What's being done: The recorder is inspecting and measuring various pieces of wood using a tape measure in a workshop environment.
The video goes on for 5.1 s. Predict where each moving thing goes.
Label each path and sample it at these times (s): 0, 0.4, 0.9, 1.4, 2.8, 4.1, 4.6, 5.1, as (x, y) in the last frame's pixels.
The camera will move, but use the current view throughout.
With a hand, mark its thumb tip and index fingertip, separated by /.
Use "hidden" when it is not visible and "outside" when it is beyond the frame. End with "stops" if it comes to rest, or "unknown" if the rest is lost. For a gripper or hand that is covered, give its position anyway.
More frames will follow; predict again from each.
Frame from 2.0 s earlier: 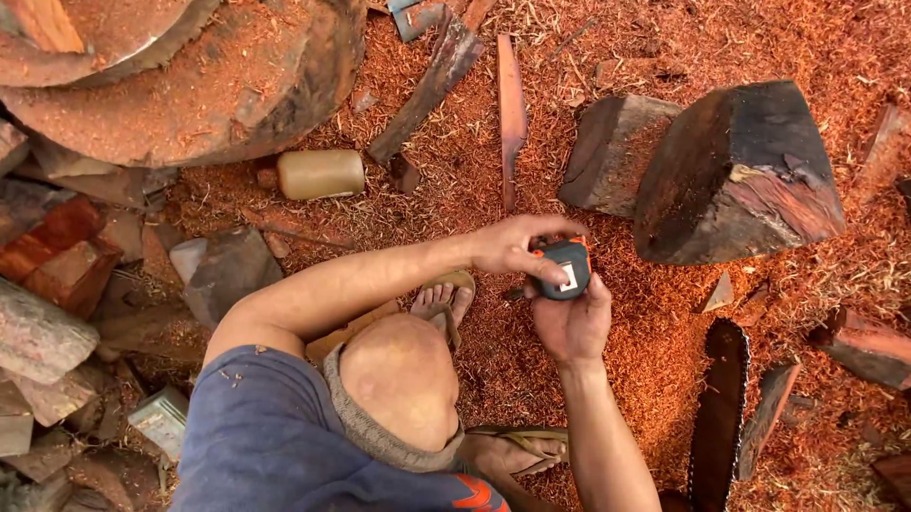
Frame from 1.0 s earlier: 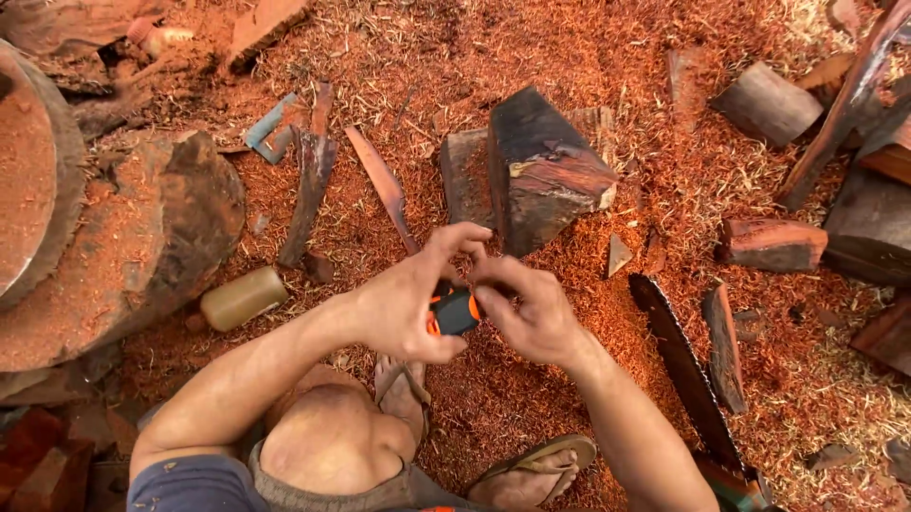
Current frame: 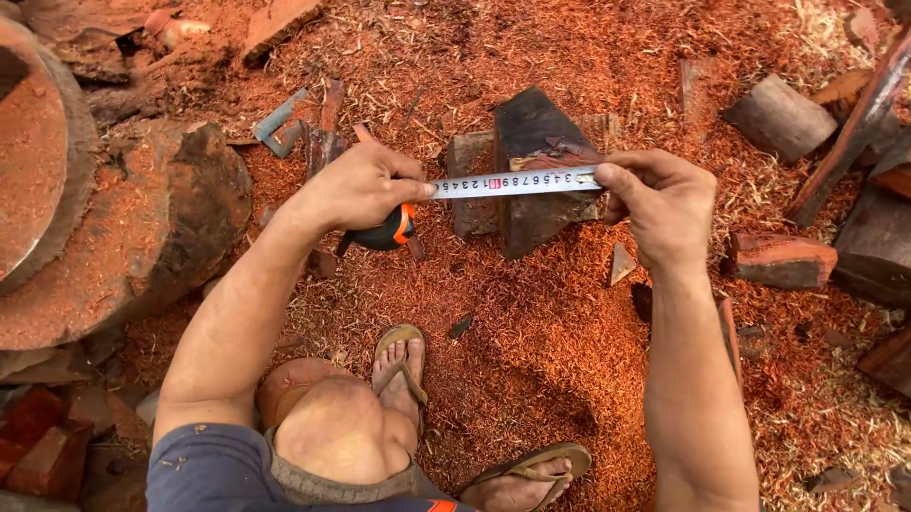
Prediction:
black and orange tape measure: (383, 226) (382, 228) (385, 233) (393, 226) (390, 271) (380, 277) (386, 284) (386, 267)
dark and reddish wedge-shaped wood block: (544, 169) (544, 169) (544, 169) (544, 169) (556, 210) stops
left hand: (429, 191)/(417, 202) (428, 194)/(419, 209) (425, 203)/(416, 210) (422, 200)/(419, 202) (423, 246)/(416, 247) (418, 255)/(416, 256) (424, 264)/(418, 267) (415, 241)/(416, 244)
right hand: (599, 171)/(602, 160) (597, 178)/(603, 176) (594, 177)/(604, 181) (599, 178)/(604, 185) (516, 291)/(603, 223) (522, 293)/(603, 219) stops

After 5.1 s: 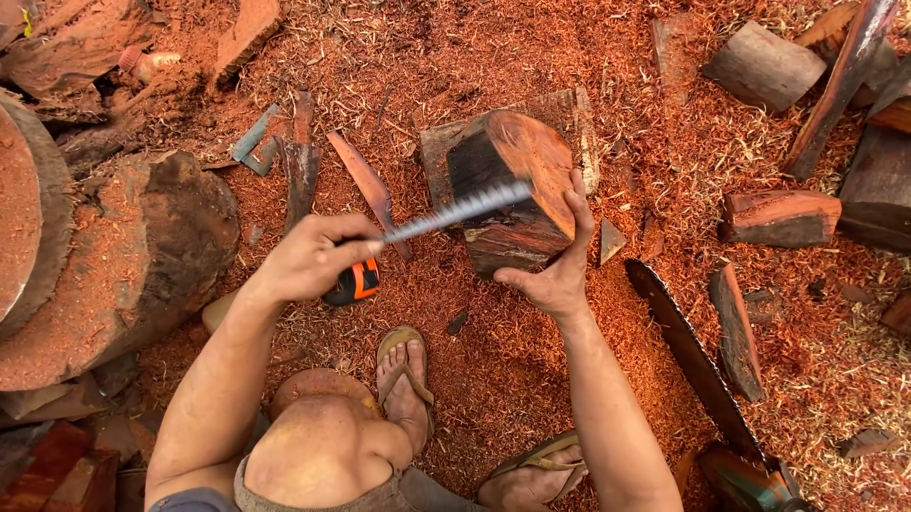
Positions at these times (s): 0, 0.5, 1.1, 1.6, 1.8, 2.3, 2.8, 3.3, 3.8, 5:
black and orange tape measure: (352, 280) (303, 262) (320, 246) stops
dark and reddish wedge-shaped wood block: (511, 192) (515, 195) (515, 222) (525, 224) (515, 252) (522, 291) (567, 318) (538, 279) (540, 276) (559, 311)
left hand: (377, 248)/(382, 249) (339, 238)/(305, 225) (457, 235)/(448, 160) (475, 267)/(467, 172) (476, 292)/(471, 196) (485, 259)/(491, 232) (514, 281)/(533, 239) (492, 267)/(493, 264) (491, 276)/(493, 263) (525, 324)/(519, 279)
right hand: (497, 283)/(568, 195) (496, 288)/(568, 199) (543, 290)/(573, 222) (547, 284)/(588, 205) (560, 298)/(584, 218) (598, 299)/(564, 271) (610, 288)/(567, 268) (605, 286)/(569, 269) (595, 283)/(567, 271) (599, 327)/(568, 313)

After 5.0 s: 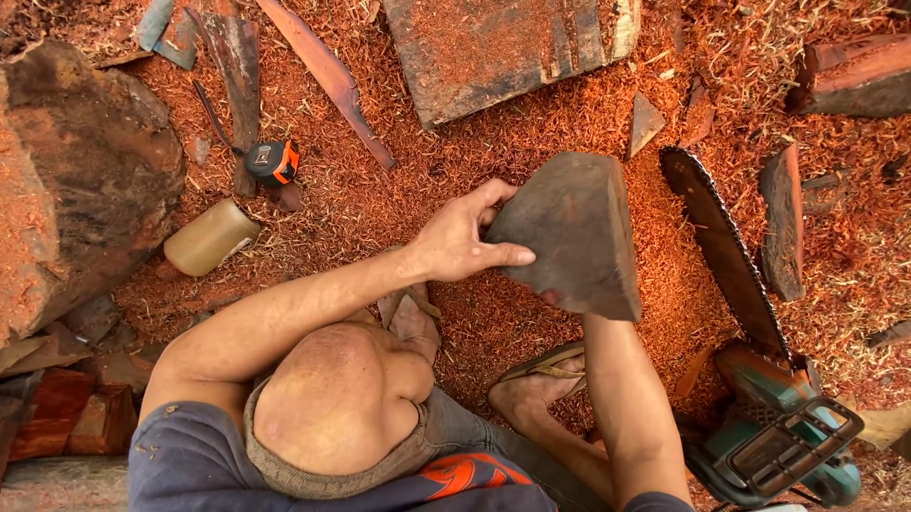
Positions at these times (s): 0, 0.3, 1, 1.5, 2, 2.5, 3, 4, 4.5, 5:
dark and reddish wedge-shaped wood block: (569, 235) (573, 216) (549, 203) (569, 213) (553, 234) (499, 245) (484, 256) (532, 249) (552, 226) (552, 235)
left hand: (530, 263)/(524, 201) (533, 227)/(524, 187) (463, 186)/(484, 175) (478, 206)/(483, 257) (466, 192)/(486, 253) (428, 181)/(485, 201) (421, 194)/(479, 213) (460, 224)/(500, 196) (464, 274)/(480, 170) (501, 273)/(492, 198)
right hand: (612, 246)/(577, 228) (618, 187)/(578, 171) (640, 191)/(608, 179) (688, 207)/(647, 181) (667, 204)/(614, 191) (597, 242)/(565, 266) (561, 297)/(578, 188) (624, 252)/(602, 180) (639, 221)/(596, 185) (628, 208)/(586, 200)

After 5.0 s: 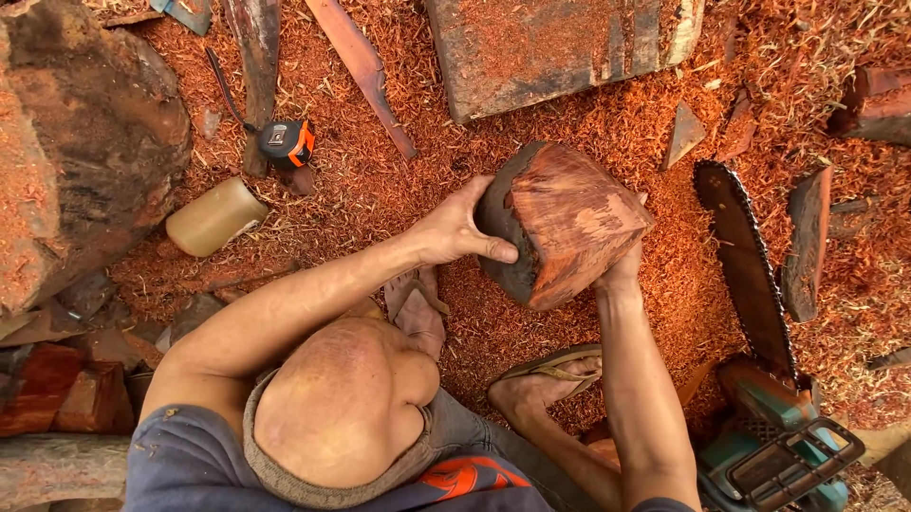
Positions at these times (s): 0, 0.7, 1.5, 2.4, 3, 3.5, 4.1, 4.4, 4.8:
dark and reddish wedge-shaped wood block: (562, 222) (565, 229) (556, 210) outside outside outside outside outside outside
left hand: (511, 256)/(504, 179) (510, 296)/(502, 186) (503, 239)/(489, 171) outside outside (600, 155)/(658, 82) (613, 60)/outside (577, 12)/outside (510, 400)/(455, 348)
right hand: (641, 200)/(599, 189) (648, 190)/(599, 165) (601, 187)/(580, 185) outside outside outside outside outside outside/(657, 509)

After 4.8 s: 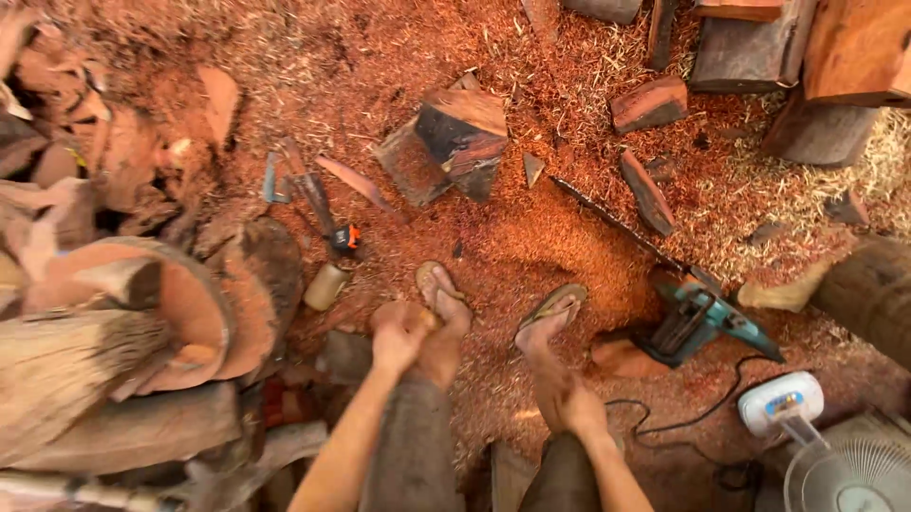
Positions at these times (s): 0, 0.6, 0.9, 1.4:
left hand: (428, 321)/(409, 312) (451, 434)/(430, 396) (451, 415)/(432, 387) (468, 413)/(447, 393)
right hand: (558, 380)/(573, 362) (579, 458)/(590, 447) (692, 402)/(700, 402) (733, 323)/(730, 319)

